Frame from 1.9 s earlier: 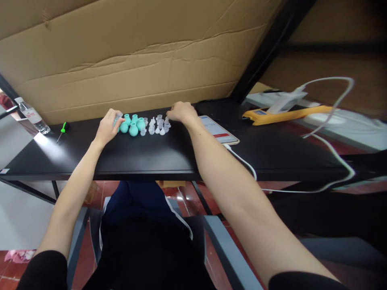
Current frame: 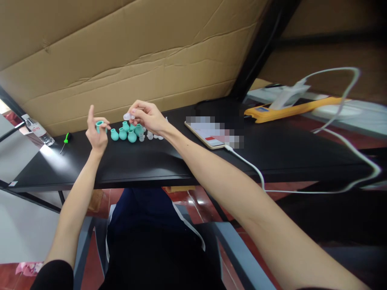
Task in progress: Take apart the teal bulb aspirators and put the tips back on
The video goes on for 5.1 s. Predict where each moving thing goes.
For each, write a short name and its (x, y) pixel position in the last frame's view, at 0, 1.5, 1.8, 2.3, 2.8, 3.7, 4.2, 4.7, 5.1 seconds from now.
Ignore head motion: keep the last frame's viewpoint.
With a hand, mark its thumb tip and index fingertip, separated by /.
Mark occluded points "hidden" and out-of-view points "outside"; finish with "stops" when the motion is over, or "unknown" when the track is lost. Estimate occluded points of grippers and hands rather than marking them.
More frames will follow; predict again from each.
teal aspirator bulb: (100, 126) (113, 129) stops
clear plastic collar: (127, 117) (127, 124) (124, 123) (123, 127) (122, 128) (122, 142) stops
translucent aspirator tip: hidden hidden hidden hidden hidden hidden (159, 137) (159, 134) (141, 134)
left hand: (101, 123)/(97, 105) (112, 123)/(113, 123) (116, 117)/(117, 117) (129, 130)/(128, 128) (129, 133)/(128, 130) (126, 148)/(121, 144) (125, 148)/(120, 143) (125, 134)/(123, 133) (139, 138)/(142, 131)
right hand: (125, 112)/(130, 116) (121, 115)/(129, 125) (120, 118)/(124, 124) (123, 132)/(125, 128) (125, 133)/(124, 129) (143, 122)/(139, 125) (157, 113)/(154, 117) (163, 135)/(159, 137) (133, 133)/(139, 135)

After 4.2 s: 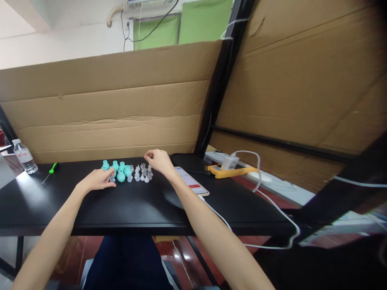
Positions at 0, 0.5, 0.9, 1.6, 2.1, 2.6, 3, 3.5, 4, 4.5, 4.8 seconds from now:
clear plastic collar: (112, 179) (114, 180) (114, 180) (114, 180) (114, 180) (117, 175) (118, 171) (120, 171) (120, 172) (119, 170) (124, 164)
translucent aspirator tip: (146, 179) (146, 176) (132, 175) (123, 172) (125, 170) (124, 173) (124, 169) (124, 170) (124, 171) (125, 167) (129, 158)
left hand: (115, 185)/(110, 179) (116, 172)/(115, 170) (130, 179)/(133, 172) (127, 180)/(120, 171) (122, 170)/(115, 166) (118, 180)/(115, 178) (123, 176)/(116, 173) (124, 176)/(122, 172) (124, 178)/(123, 173) (123, 172)/(119, 168) (126, 172)/(119, 163)
right hand: (146, 158)/(142, 160) (150, 178)/(147, 179) (125, 174)/(130, 176) (119, 175)/(124, 173) (122, 174)/(123, 172) (119, 175)/(123, 173) (118, 173)/(123, 169) (116, 173)/(126, 171) (121, 173)/(125, 175) (118, 171)/(123, 168) (122, 161)/(125, 160)

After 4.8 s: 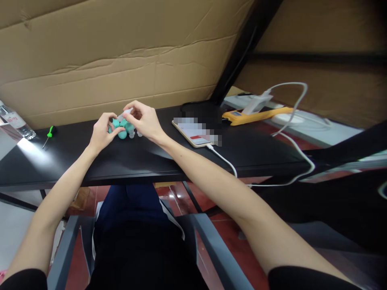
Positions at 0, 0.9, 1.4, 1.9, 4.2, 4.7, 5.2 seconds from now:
teal aspirator bulb: (115, 123) (117, 131) (118, 132) (120, 134) (90, 131) stops
clear plastic collar: (122, 118) (123, 127) (124, 128) (125, 130) (84, 123) stops
translucent aspirator tip: (128, 112) (125, 120) (125, 123) (125, 121) (82, 117) stops
clear plastic collar: (132, 135) hidden hidden hidden (133, 118) stops
left hand: (124, 129)/(116, 121) (126, 134)/(122, 133) (126, 134)/(120, 135) (127, 136)/(124, 134) (86, 121)/(87, 123) (87, 125)/(88, 124) (88, 125)/(88, 125)
right hand: (119, 116)/(123, 115) (119, 126)/(122, 125) (122, 128)/(120, 126) (118, 126)/(122, 126) (128, 121)/(127, 120) (132, 126)/(127, 122) (132, 124)/(130, 124)

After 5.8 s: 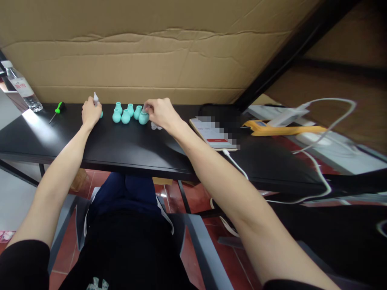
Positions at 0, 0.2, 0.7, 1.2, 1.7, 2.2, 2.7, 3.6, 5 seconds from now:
teal aspirator bulb: (143, 118) (144, 118) (144, 118) (145, 118) (144, 119) (143, 119) (136, 110) (118, 105) (124, 119)
clear plastic collar: (146, 109) (146, 108) hidden hidden hidden hidden (143, 101) (125, 97) (130, 115)
left hand: (97, 105)/(98, 105) (98, 105)/(98, 104) (98, 105)/(98, 105) (99, 105)/(99, 105) (100, 105)/(99, 107) (98, 106)/(97, 107) (133, 108)/(129, 98) (122, 105)/(123, 99) (131, 120)/(128, 121)
right hand: (147, 111)/(141, 113) (146, 110)/(142, 111) (143, 108)/(142, 111) (146, 110)/(144, 114) (145, 111)/(142, 114) (145, 111)/(142, 115) (138, 90)/(141, 104) (148, 81)/(146, 94) (135, 116)/(142, 112)

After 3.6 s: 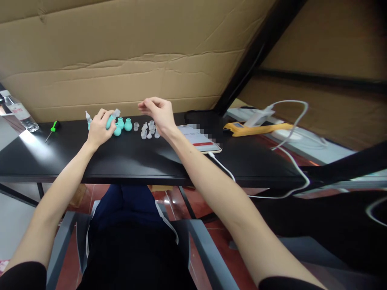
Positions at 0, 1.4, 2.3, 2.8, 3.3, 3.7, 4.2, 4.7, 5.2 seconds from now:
teal aspirator bulb: (110, 122) (117, 133) (119, 138) (110, 127) (75, 118) (82, 130) stops
clear plastic collar: (116, 114) (122, 129) (124, 136) (116, 122) (76, 112) (78, 122) stops
translucent aspirator tip: hidden (127, 128) (127, 135) (119, 119) (76, 106) (76, 117) stops
left hand: (114, 121)/(114, 115) (124, 134)/(121, 134) (126, 139)/(123, 140) (116, 125)/(117, 123) (79, 110)/(76, 109) (79, 125)/(78, 122) (77, 119)/(74, 107) (110, 128)/(112, 120) (108, 129)/(108, 118)
right hand: (134, 99)/(135, 110) (126, 130)/(132, 126) (123, 138)/(129, 136) (119, 127)/(116, 116) (124, 130)/(121, 133) (125, 130)/(121, 134) (133, 124)/(126, 125) (141, 122)/(135, 121) (137, 125)/(135, 128)

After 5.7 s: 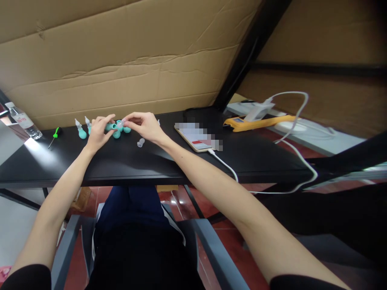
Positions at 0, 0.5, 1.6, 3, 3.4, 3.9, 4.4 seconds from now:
teal aspirator bulb: (111, 126) (117, 134) (118, 136) (116, 138) (116, 137) (105, 129) (112, 134)
clear plastic collar: (120, 125) (124, 129) hidden (122, 136) (123, 134) (108, 123) (118, 131)
translucent aspirator tip: (141, 143) (141, 143) (141, 143) (141, 143) (139, 142) (137, 125) hidden
left hand: (114, 129)/(114, 117) (128, 134)/(122, 117) (131, 142)/(127, 123) (125, 139)/(127, 139) (126, 136)/(124, 139) (117, 127)/(108, 126) (122, 138)/(119, 132)
right hand: (121, 126)/(121, 125) (124, 127)/(123, 129) (123, 134)/(127, 137) (138, 151)/(137, 148) (137, 150)/(135, 146) (129, 134)/(131, 127) (124, 123)/(125, 124)

